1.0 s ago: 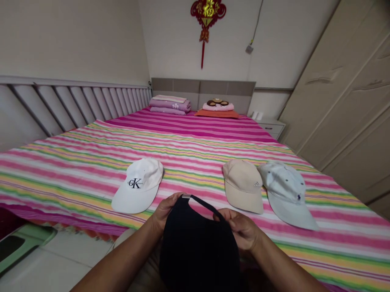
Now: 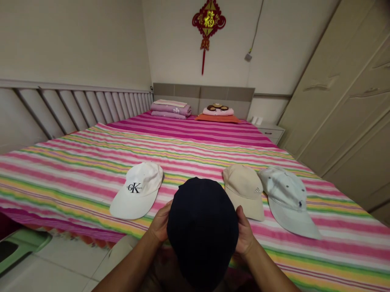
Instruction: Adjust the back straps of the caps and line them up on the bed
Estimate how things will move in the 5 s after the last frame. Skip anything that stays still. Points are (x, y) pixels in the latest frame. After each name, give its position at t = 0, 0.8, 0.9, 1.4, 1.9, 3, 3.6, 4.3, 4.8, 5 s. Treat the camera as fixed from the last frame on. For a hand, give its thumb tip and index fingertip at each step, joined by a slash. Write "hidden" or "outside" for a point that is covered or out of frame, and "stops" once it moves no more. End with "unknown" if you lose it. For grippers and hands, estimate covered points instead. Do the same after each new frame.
navy baseball cap: (203, 230) (201, 231) (202, 234) (202, 227) (199, 216) (211, 177) (211, 181) stops
left hand: (179, 204)/(180, 201) (172, 204)/(178, 204) (175, 208)/(182, 209) (180, 219)/(183, 214) (179, 206)/(180, 203) (198, 173)/(200, 172) (197, 181)/(197, 178) (195, 197)/(195, 188) (161, 222)/(160, 219) (138, 220)/(138, 223)
right hand: (236, 205)/(217, 208) (233, 208)/(225, 205) (231, 206)/(223, 204) (221, 198)/(213, 200) (220, 223)/(210, 223) (219, 198)/(223, 193) (224, 205)/(225, 200) (217, 218)/(215, 214) (191, 237)/(196, 254) (188, 242)/(192, 258)

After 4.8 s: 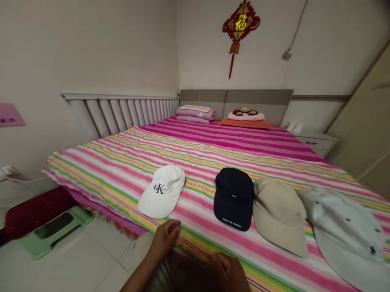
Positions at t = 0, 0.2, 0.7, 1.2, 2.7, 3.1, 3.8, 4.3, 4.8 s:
white CK baseball cap: (162, 191) (162, 191) (162, 191) (164, 178) (236, 264) (244, 278) (246, 278) (247, 277) (249, 280)
left hand: (181, 228)/(181, 223) (161, 220)/(161, 223) (152, 215)/(151, 218) (155, 197)/(151, 199) (199, 228)/(209, 229) (201, 236)/(209, 231) unknown
right hand: (212, 252)/(217, 273) (208, 257)/(212, 276) (210, 259)/(215, 280) (211, 261)/(219, 281) (286, 256)/(270, 248) (284, 254)/(268, 250) unknown

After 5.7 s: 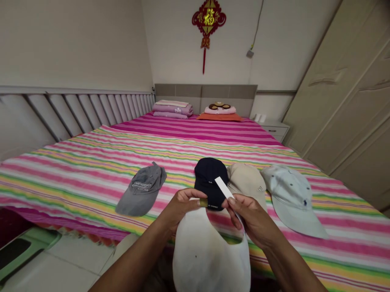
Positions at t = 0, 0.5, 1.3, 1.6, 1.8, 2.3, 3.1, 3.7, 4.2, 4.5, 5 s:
white CK baseball cap: (210, 255) (212, 258) (206, 254) (206, 254) (206, 255) (207, 259) (207, 261) (207, 264) (208, 266) stops
left hand: (203, 203)/(203, 197) (210, 210)/(209, 200) (199, 200)/(201, 193) (199, 201)/(201, 194) (199, 202)/(201, 194) (204, 208)/(204, 198) (204, 211)/(204, 201) (203, 210)/(206, 206) (204, 212)/(205, 206) (206, 213)/(206, 207) (203, 207)/(209, 207)
right hand: (227, 197)/(223, 205) (222, 200)/(223, 210) (218, 207)/(223, 213) (218, 207)/(222, 212) (216, 207)/(220, 213) (212, 206)/(217, 214) (213, 206)/(214, 213) (210, 209)/(215, 213) (215, 211)/(219, 217) stops

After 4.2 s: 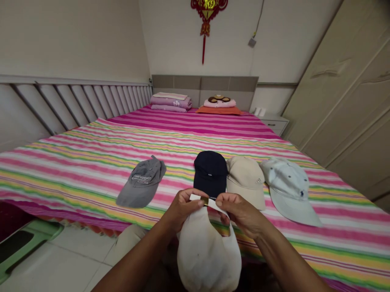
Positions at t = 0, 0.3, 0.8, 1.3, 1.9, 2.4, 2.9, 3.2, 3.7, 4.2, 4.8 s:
white CK baseball cap: (208, 253) (210, 255) (210, 254) (212, 257) (214, 258) (214, 257) (212, 252) (214, 251) (214, 249) (208, 244) (212, 235)
left hand: (205, 203)/(205, 197) (206, 204)/(206, 198) (204, 198)/(209, 198) (212, 204)/(207, 210) (214, 206)/(209, 211) (214, 205)/(209, 212) (202, 202)/(197, 206) (204, 200)/(201, 202) (204, 202)/(200, 204) (195, 194)/(194, 195) (184, 194)/(189, 197)
right hand: (215, 202)/(220, 207) (214, 201)/(220, 207) (213, 202)/(220, 208) (213, 205)/(220, 210) (216, 206)/(221, 210) (213, 204)/(219, 209) (225, 202)/(223, 214) (225, 202)/(229, 210) (225, 203)/(229, 208) (232, 215)/(217, 211) (248, 213)/(239, 209)

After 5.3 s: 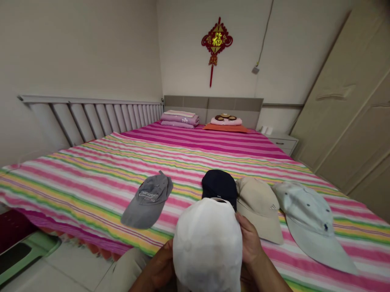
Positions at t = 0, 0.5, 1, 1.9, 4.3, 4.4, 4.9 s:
white CK baseball cap: (208, 245) (185, 197) (180, 178) (184, 184) (188, 186) stops
gray embroidered baseball cap: (148, 200) (148, 200) (149, 201) (135, 200) (201, 236) (206, 237) (241, 278)
left hand: (185, 245)/(187, 241) (172, 193)/(172, 190) (146, 191)/(142, 187) (116, 225)/(113, 222) (172, 268)/(175, 254) (182, 277)/(184, 258) (196, 251)/(208, 261)
right hand: (234, 215)/(223, 215) (197, 215)/(194, 211) (187, 188)/(188, 187) (192, 196)/(190, 196) (247, 240)/(220, 228) (263, 247)/(230, 228) outside/(264, 258)

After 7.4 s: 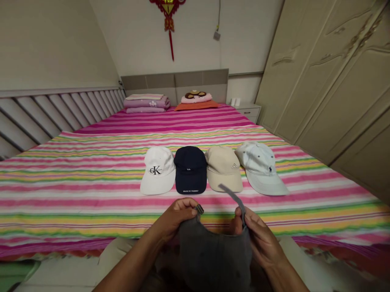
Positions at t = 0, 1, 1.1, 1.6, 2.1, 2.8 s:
right hand: (244, 214)/(237, 213) (211, 207)/(213, 211) (210, 207)/(213, 212) (210, 205)/(213, 210) (208, 209)/(209, 213) (206, 216)/(202, 211)

